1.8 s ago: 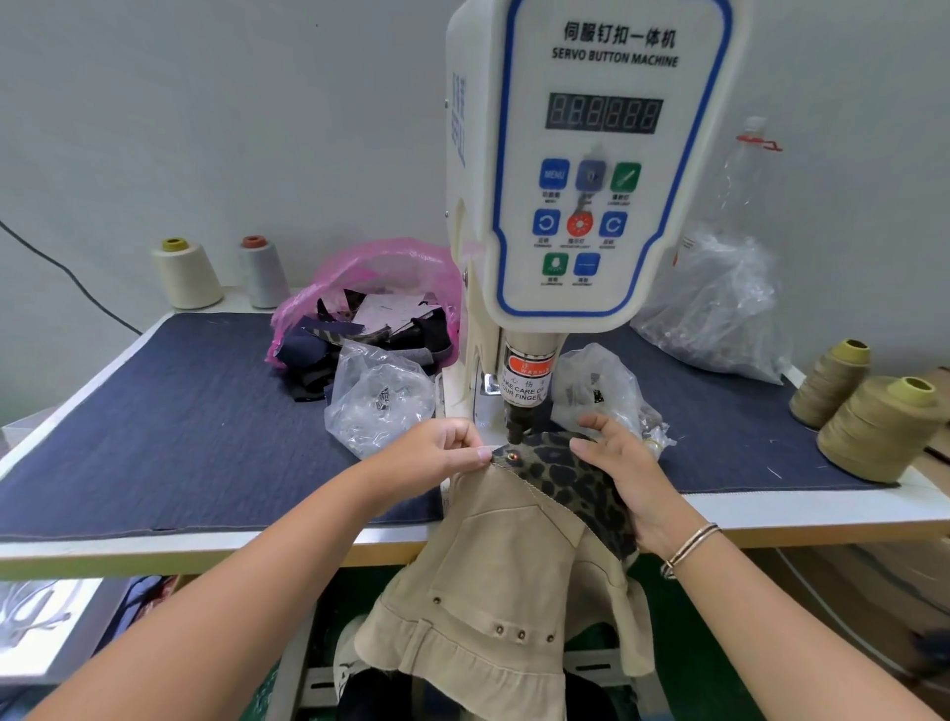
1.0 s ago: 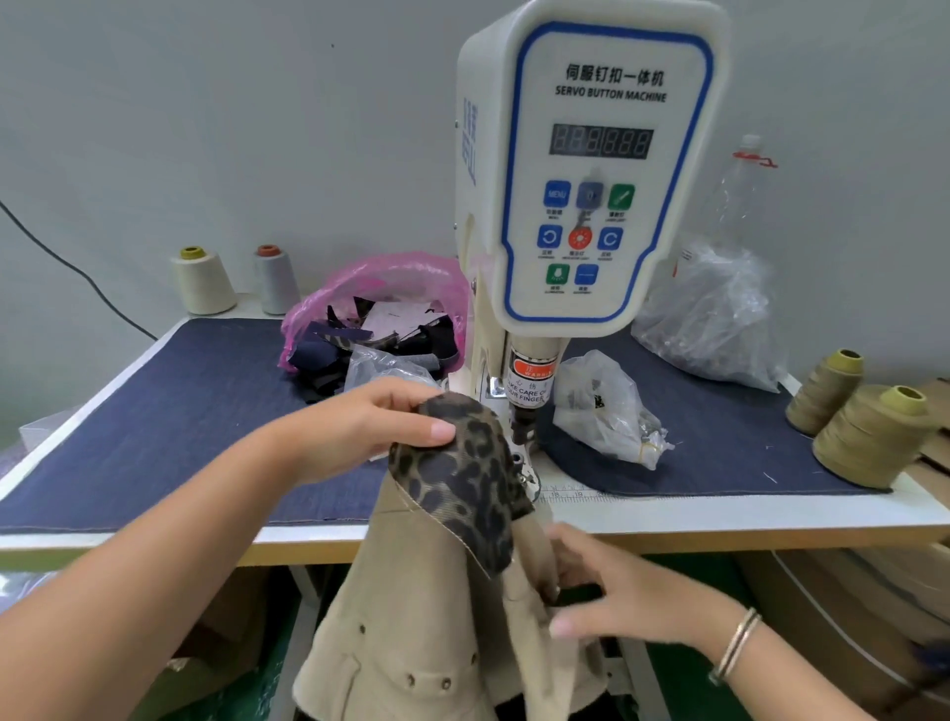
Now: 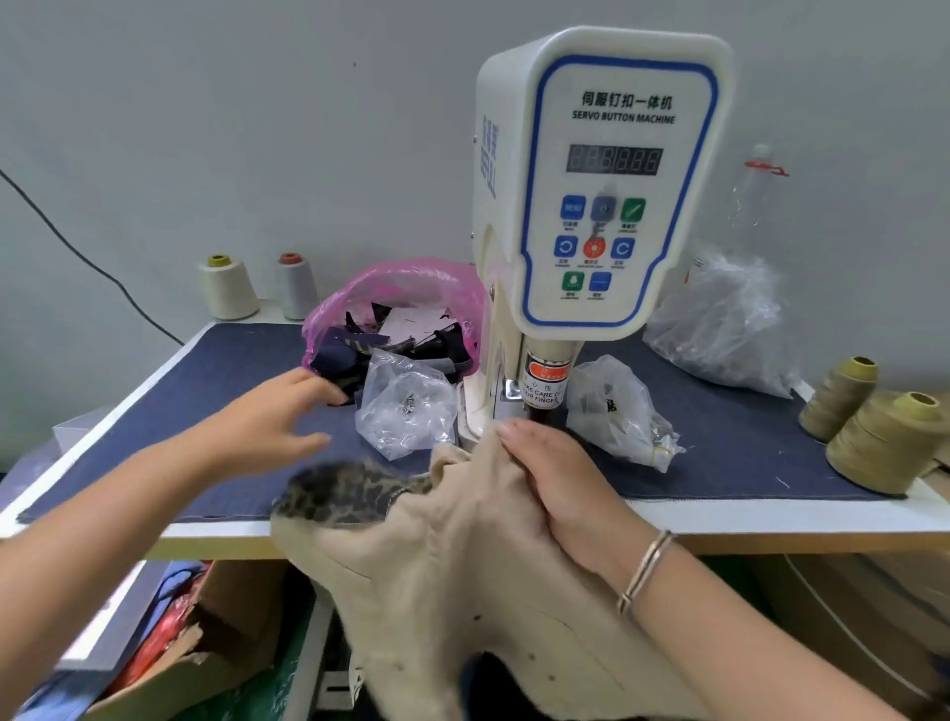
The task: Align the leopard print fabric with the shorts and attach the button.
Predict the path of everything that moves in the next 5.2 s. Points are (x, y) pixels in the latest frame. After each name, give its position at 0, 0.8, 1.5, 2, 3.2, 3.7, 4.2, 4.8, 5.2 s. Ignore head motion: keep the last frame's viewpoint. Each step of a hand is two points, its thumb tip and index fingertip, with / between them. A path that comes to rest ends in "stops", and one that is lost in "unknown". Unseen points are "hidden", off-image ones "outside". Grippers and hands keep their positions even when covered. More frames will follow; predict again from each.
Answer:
khaki shorts with leopard patch: (460, 572) (351, 572) (393, 573) (397, 579) (393, 582) (394, 579) stops
left hand: (337, 431)/(347, 407) (400, 445)/(389, 456) (410, 493)/(410, 478) (396, 478)/(410, 471) (410, 466)/(407, 466) (410, 467)/(407, 467) (407, 446)/(404, 456) stops
right hand: (492, 426)/(484, 460) (619, 473)/(606, 482) (612, 403)/(611, 404) (606, 418)/(613, 410) (532, 447)/(513, 443) (538, 446)/(514, 440) (427, 424)/(410, 417) (414, 394)/(410, 397) (414, 395)/(407, 399)

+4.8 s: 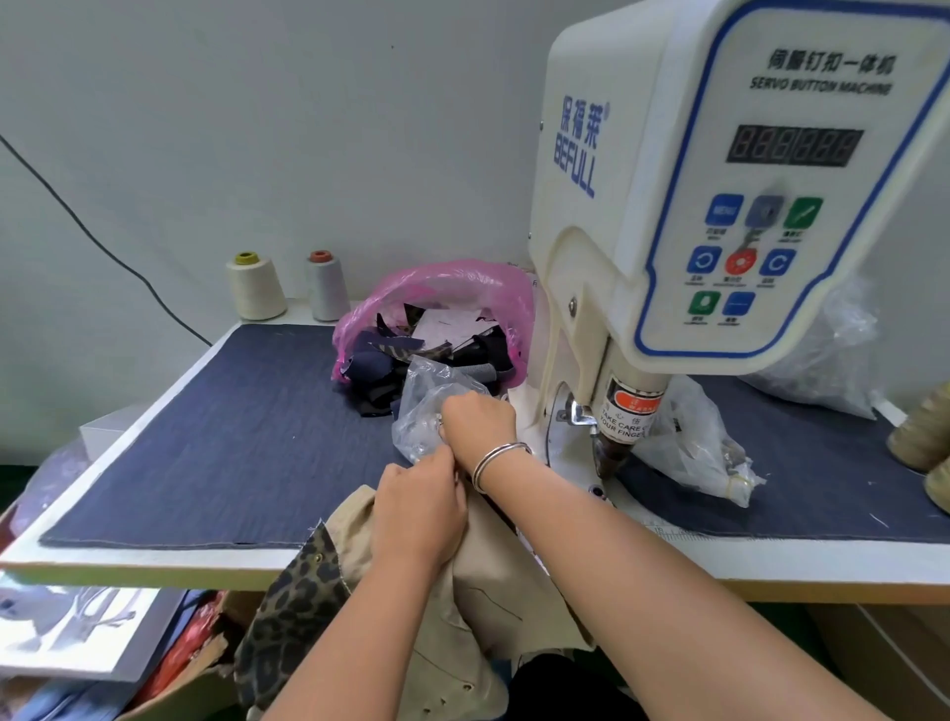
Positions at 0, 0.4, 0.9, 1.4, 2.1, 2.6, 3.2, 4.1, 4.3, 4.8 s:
khaki shorts with leopard patch: (438, 610) (440, 612) (440, 622) (453, 617) (450, 618) (458, 606) (459, 570) (437, 612) (431, 618) (383, 636)
leopard print fabric piece: hidden hidden hidden hidden hidden hidden hidden (427, 348) (476, 406) (434, 547)
left hand: (450, 469)/(446, 478) (454, 469)/(451, 479) (454, 470)/(449, 480) (453, 470)/(446, 481) (454, 472)/(448, 483) (445, 480)/(448, 487) (459, 466)/(455, 475) (456, 475)/(446, 491) (457, 470)/(458, 480) (434, 473)/(421, 496)
right hand: (456, 407)/(450, 410) (456, 409)/(447, 412) (488, 498)/(493, 506) (597, 491)/(596, 493) (618, 496)/(607, 485) (412, 359)/(398, 352) (472, 341)/(466, 333) (406, 336)/(400, 351) (461, 417)/(454, 436) (432, 532)/(454, 556)

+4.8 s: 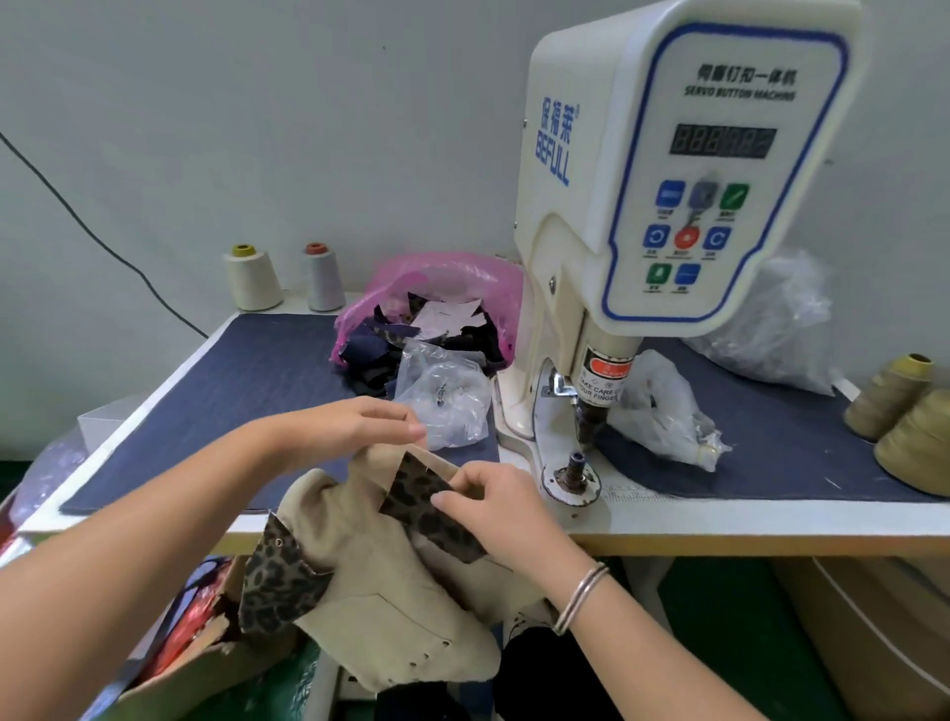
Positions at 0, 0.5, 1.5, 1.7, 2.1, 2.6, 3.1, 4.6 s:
khaki shorts with leopard patch: (386, 580) (406, 594) (544, 595) (530, 597) (530, 591) (538, 588) (530, 568) (519, 588)
leopard print fabric piece: (430, 505) (450, 505) (565, 496) (568, 502) (558, 501) (569, 486) (550, 469) (542, 502)
left hand: (430, 437)/(418, 460) (435, 460)/(405, 480) (536, 462)/(484, 471) (543, 470)/(486, 480) (517, 473)/(517, 485) (520, 452)/(494, 473) (510, 445)/(496, 463) (503, 461)/(494, 478)
right hand: (429, 494)/(448, 513) (515, 505)/(486, 506) (619, 470)/(622, 501) (609, 483)/(607, 502) (602, 479)/(573, 461) (614, 463)/(610, 486) (594, 455)/(580, 454) (633, 453)/(635, 447)

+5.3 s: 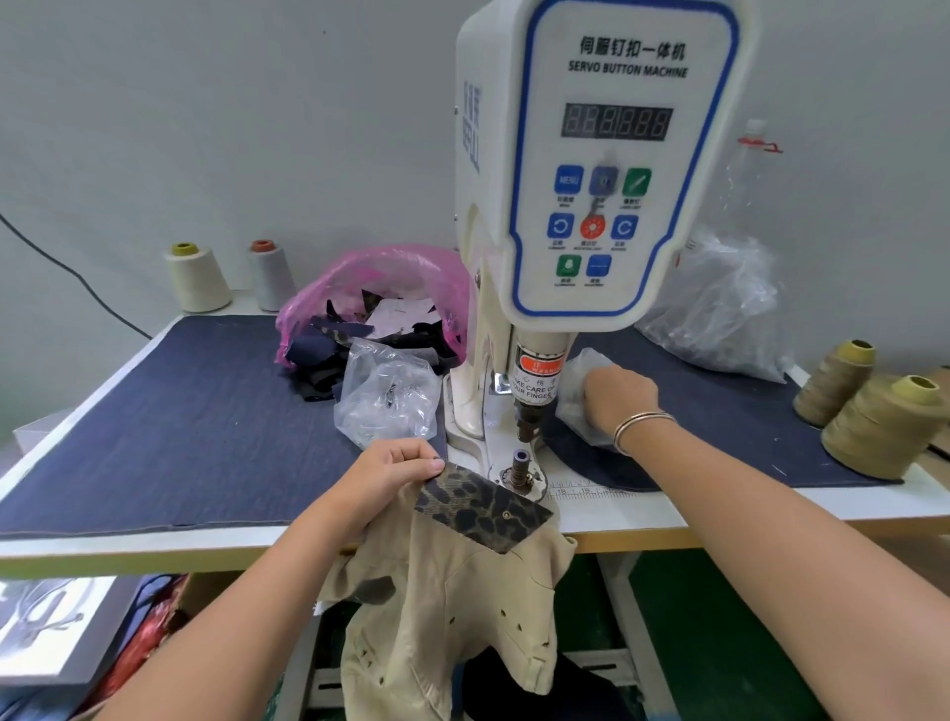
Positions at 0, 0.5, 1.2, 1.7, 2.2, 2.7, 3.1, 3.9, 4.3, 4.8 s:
khaki shorts with leopard patch: (445, 595) (447, 598) (449, 598) (440, 602) (436, 594) (419, 594) (421, 605) (442, 608) (444, 608) (473, 611)
leopard print fabric piece: (481, 508) (479, 509) (475, 511) (467, 507) (466, 514) (443, 507) (438, 509) (480, 513) (483, 513) (535, 506)
small metal button: hidden (607, 396) (526, 440) (524, 442) hidden hidden hidden hidden hidden hidden
left hand: (446, 464)/(440, 481) (446, 464)/(439, 483) (444, 462)/(438, 482) (448, 464)/(439, 482) (442, 463)/(454, 463) (435, 473)/(428, 482) (439, 473)/(444, 478) (446, 466)/(442, 482) (449, 466)/(445, 483) (500, 476)/(472, 495)
right hand: (590, 412)/(592, 402) (617, 388)/(614, 398) (523, 439)/(510, 450) (517, 467)/(496, 449) (400, 387)/(396, 392) (396, 385)/(389, 387) (391, 403)/(389, 411) (521, 446)/(526, 446) (539, 452)/(529, 449) (526, 480)/(520, 498)

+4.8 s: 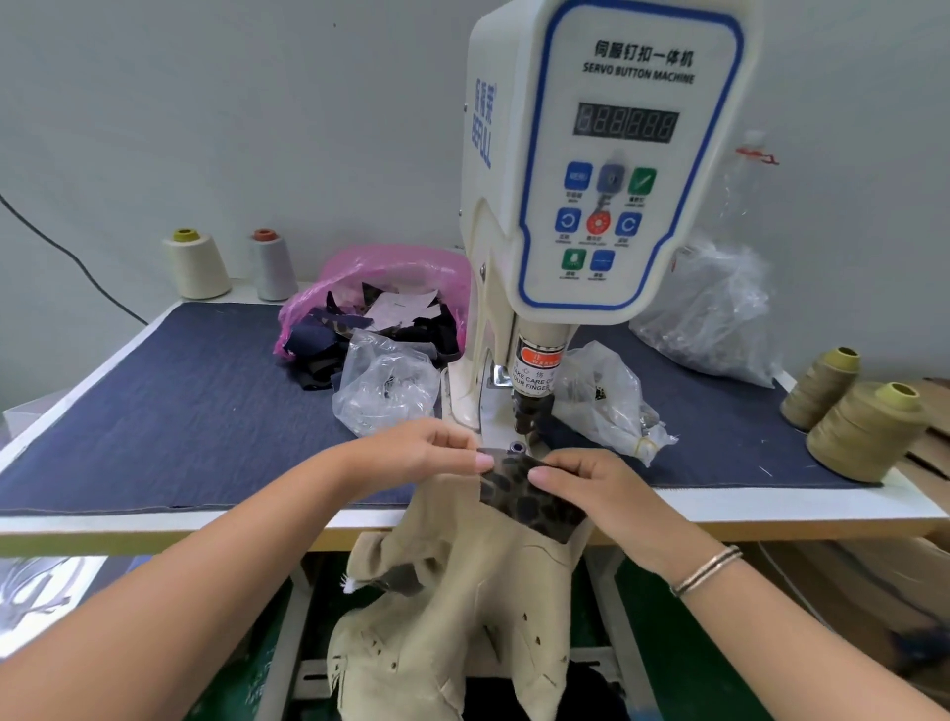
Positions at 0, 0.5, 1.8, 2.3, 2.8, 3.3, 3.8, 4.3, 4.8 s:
khaki shorts with leopard patch: (468, 595) (487, 570) (495, 568) (486, 577) (440, 560) (351, 564) (196, 505) (340, 454) (155, 464)
leopard print fabric piece: (530, 495) (548, 466) (546, 460) (538, 468) (461, 388) hidden hidden hidden hidden
left hand: (497, 465)/(469, 484) (503, 453)/(491, 468) (501, 440)/(498, 449) (504, 446)/(478, 454) (427, 361)/(400, 374) (374, 461)/(381, 370) (204, 359)/(243, 321) (168, 529)/(228, 458) (96, 291)/(130, 365)
right hand: (522, 471)/(515, 487) (546, 452)/(539, 451) (555, 444)/(562, 429) (580, 467)/(586, 437) (499, 618)/(485, 603) (376, 305)/(358, 313) (271, 318)/(281, 261) (92, 37)/outside outside

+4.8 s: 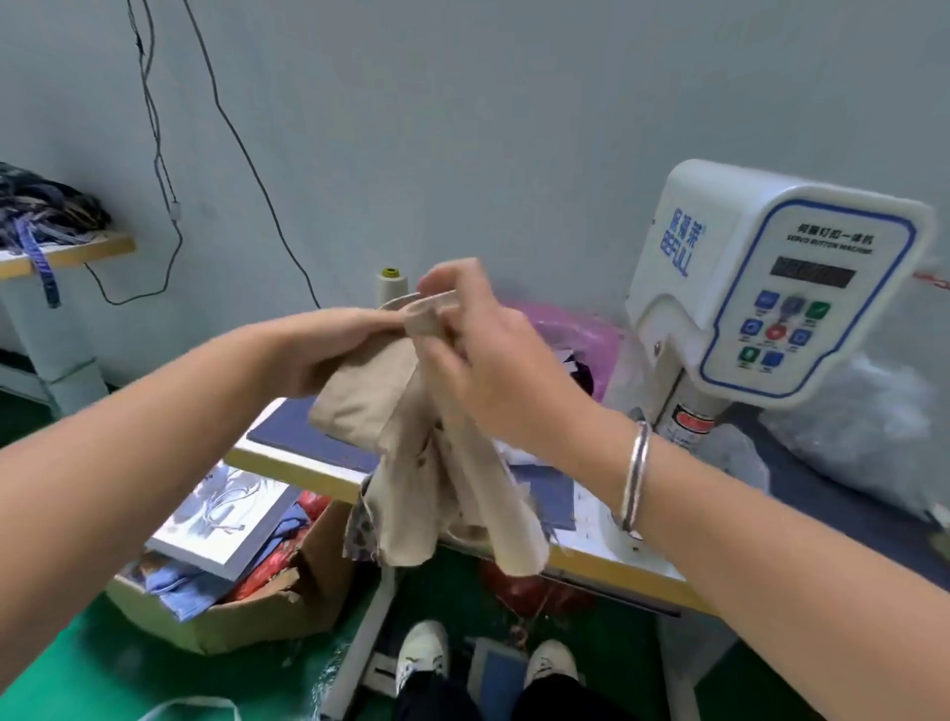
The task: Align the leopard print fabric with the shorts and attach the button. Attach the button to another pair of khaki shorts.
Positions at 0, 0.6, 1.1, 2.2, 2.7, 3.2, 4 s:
khaki shorts with leopard patch: (430, 431) (386, 433) (397, 389) (424, 394) stops
leopard print fabric piece: hidden (376, 566) hidden (404, 428) stops
left hand: (425, 318)/(427, 366) (380, 331)/(406, 328) (411, 420)/(403, 391) unknown
right hand: (420, 324)/(420, 287) (439, 399)/(438, 366) (398, 436)/(409, 403) unknown

